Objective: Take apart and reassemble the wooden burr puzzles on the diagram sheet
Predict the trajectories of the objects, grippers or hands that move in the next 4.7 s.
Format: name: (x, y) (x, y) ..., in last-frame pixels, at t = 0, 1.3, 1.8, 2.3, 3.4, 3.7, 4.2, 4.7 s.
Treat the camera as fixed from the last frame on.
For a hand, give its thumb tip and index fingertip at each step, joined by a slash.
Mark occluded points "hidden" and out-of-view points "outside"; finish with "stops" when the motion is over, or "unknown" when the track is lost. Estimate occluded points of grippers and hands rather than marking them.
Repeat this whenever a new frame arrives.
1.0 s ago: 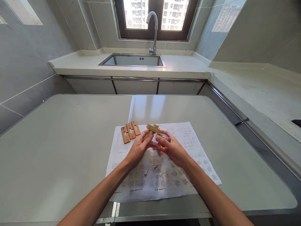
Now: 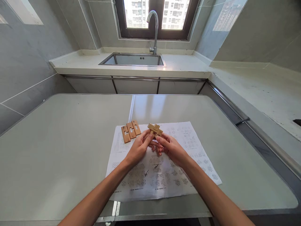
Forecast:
left hand: (156, 134)/(159, 130) (155, 135)/(154, 134) (156, 135)/(154, 133) (157, 137)/(154, 135) (158, 140)/(154, 134) (159, 140)/(150, 122) (159, 141)/(155, 126) (158, 141)/(155, 127)
right hand: (156, 138)/(151, 136) (161, 133)/(155, 133) (160, 135)/(155, 131) (159, 136)/(155, 130) (159, 137)/(155, 130) (157, 136)/(158, 129) (162, 132)/(159, 131) (162, 131)/(158, 133)

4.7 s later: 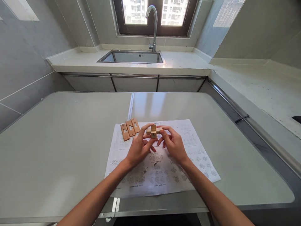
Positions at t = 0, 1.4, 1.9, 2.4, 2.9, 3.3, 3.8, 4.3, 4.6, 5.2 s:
small wooden cross burr puzzle: (154, 131) (164, 124) (180, 119) (180, 122) (177, 125) stops
flat wooden piece with closed slot: (135, 126) (135, 126) (135, 126) (136, 128) (137, 128) (142, 131) (156, 147) (156, 144) stops
flat wooden piece with C-notch: (125, 132) (125, 132) hidden hidden hidden hidden hidden (143, 139) (141, 137) (139, 136)
flat wooden piece with C-notch: (130, 129) (130, 129) (132, 131) (132, 132) (132, 132) (136, 135) (149, 147) (148, 145) stops
left hand: (157, 138)/(154, 125) (153, 136)/(150, 126) (139, 129)/(135, 120) (141, 133)/(135, 120) (142, 135)/(137, 119) (146, 139)/(142, 121) (158, 159)/(161, 133) (149, 137)/(150, 132) (145, 134)/(146, 132) (142, 132)/(139, 132)
right hand: (161, 129)/(157, 130) (170, 123)/(168, 128) (182, 120)/(184, 124) (182, 121)/(185, 124) (181, 122)/(184, 123) (160, 134)/(159, 135) (157, 137)/(155, 137) (151, 146)/(149, 135) (149, 152)/(148, 134) (152, 154)/(151, 133)

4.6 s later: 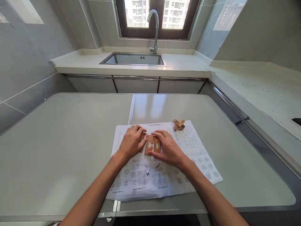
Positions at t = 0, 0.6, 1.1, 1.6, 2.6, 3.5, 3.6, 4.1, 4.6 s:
flat wooden piece with closed slot: (157, 145) (157, 144) (158, 145) (157, 145) (156, 142) (151, 136) (149, 134) (139, 129) (138, 128)
flat wooden piece with C-notch: (142, 137) (141, 137) (140, 136) (140, 135) hidden hidden hidden (141, 145) (141, 145)
left hand: (147, 135)/(147, 133) (143, 133)/(141, 132) (143, 132)/(138, 136) (144, 132)/(141, 136) (154, 140)/(151, 144) (153, 135)/(149, 142) (151, 132)/(147, 140) (141, 123)/(140, 131) unknown
right hand: (150, 152)/(150, 135) (154, 154)/(152, 134) (154, 157)/(153, 135) (154, 156)/(153, 135) (150, 151)/(154, 133) (151, 146)/(156, 130) (153, 143)/(156, 129) (148, 154)/(148, 135) (149, 151)/(152, 132)

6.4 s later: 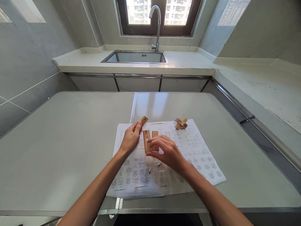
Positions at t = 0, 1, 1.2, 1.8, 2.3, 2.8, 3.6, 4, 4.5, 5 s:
flat wooden piece with closed slot: (143, 122) (151, 127) (152, 127) (152, 125) (153, 127) (153, 127) (155, 127) (146, 121) (148, 124) (152, 129)
flat wooden piece with C-notch: (147, 141) (148, 140) (149, 139) (152, 136) (152, 138) (152, 138) (151, 128) (144, 126) (145, 122) (146, 132)
flat wooden piece with C-notch: (155, 139) (155, 139) (155, 139) (155, 139) (155, 139) (155, 139) (155, 139) (155, 142) (158, 136) (170, 129)
left hand: (143, 122)/(141, 132) (147, 125)/(152, 127) (148, 125)/(154, 126) (147, 127)/(152, 124) (148, 128)/(154, 125) (149, 129)/(155, 126) (150, 130)/(153, 128) (144, 122)/(147, 123) (152, 130)/(149, 123) (153, 129)/(155, 130)
right hand: (147, 154)/(150, 149) (150, 149)/(151, 148) (150, 148)/(150, 145) (154, 140)/(157, 133) (153, 143)/(156, 140) (154, 142)/(154, 140) (157, 138)/(158, 132) (150, 150)/(152, 132) (151, 143)/(159, 128) (181, 125)/(170, 123)

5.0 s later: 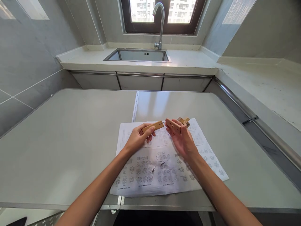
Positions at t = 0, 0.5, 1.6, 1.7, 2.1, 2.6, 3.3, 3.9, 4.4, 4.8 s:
flat wooden piece with closed slot: (154, 127) (154, 127) (158, 134) (157, 134) (156, 137) (155, 138) (155, 142) (159, 141) (157, 139) (159, 131)
flat wooden piece with C-notch: (149, 130) (149, 131) hidden hidden (162, 134) (164, 137) (164, 137) (164, 137) (150, 130) (159, 126)
flat wooden piece with C-notch: (173, 126) (167, 129) (158, 129) (158, 128) (156, 128) (157, 132) (159, 135) (161, 136) (159, 130) (164, 125)
left hand: (155, 127)/(157, 128) (156, 129)/(156, 129) (160, 141)/(162, 134) (160, 142)/(160, 131) (161, 141)/(154, 118) (160, 140)/(157, 122) (161, 148)/(161, 128) (163, 143)/(162, 131) (155, 129)/(158, 128) (153, 125)/(154, 123)
right hand: (183, 123)/(172, 121) (170, 130)/(166, 124) (163, 131)/(163, 129) (162, 133)/(163, 129) (165, 130)/(163, 129) (164, 131)/(162, 131) (159, 136)/(159, 133) (164, 133)/(161, 132) (160, 135)/(158, 145) (166, 129)/(162, 137)

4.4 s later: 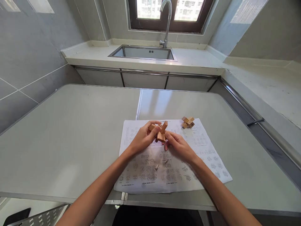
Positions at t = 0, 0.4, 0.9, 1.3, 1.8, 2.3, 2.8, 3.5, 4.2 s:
flat wooden piece with closed slot: (160, 137) (163, 129) (176, 118) stops
flat wooden piece with C-notch: (154, 128) (163, 124) (177, 122) stops
flat wooden piece with C-notch: (164, 128) (168, 123) (171, 117) stops
left hand: (160, 126)/(163, 126) (158, 123)/(158, 121) (159, 124)/(160, 125) (162, 129)/(162, 129) (161, 127)/(160, 128) (136, 118)/(135, 118) (125, 124)/(113, 131) (122, 124)/(109, 132) (129, 124)/(115, 131)
right hand: (165, 133)/(162, 143) (171, 127)/(166, 135) (171, 127)/(170, 130) (166, 131)/(166, 134) (165, 131)/(165, 135) (162, 130)/(162, 135) (158, 131)/(160, 136) (154, 141)/(152, 141) (154, 142)/(152, 144)

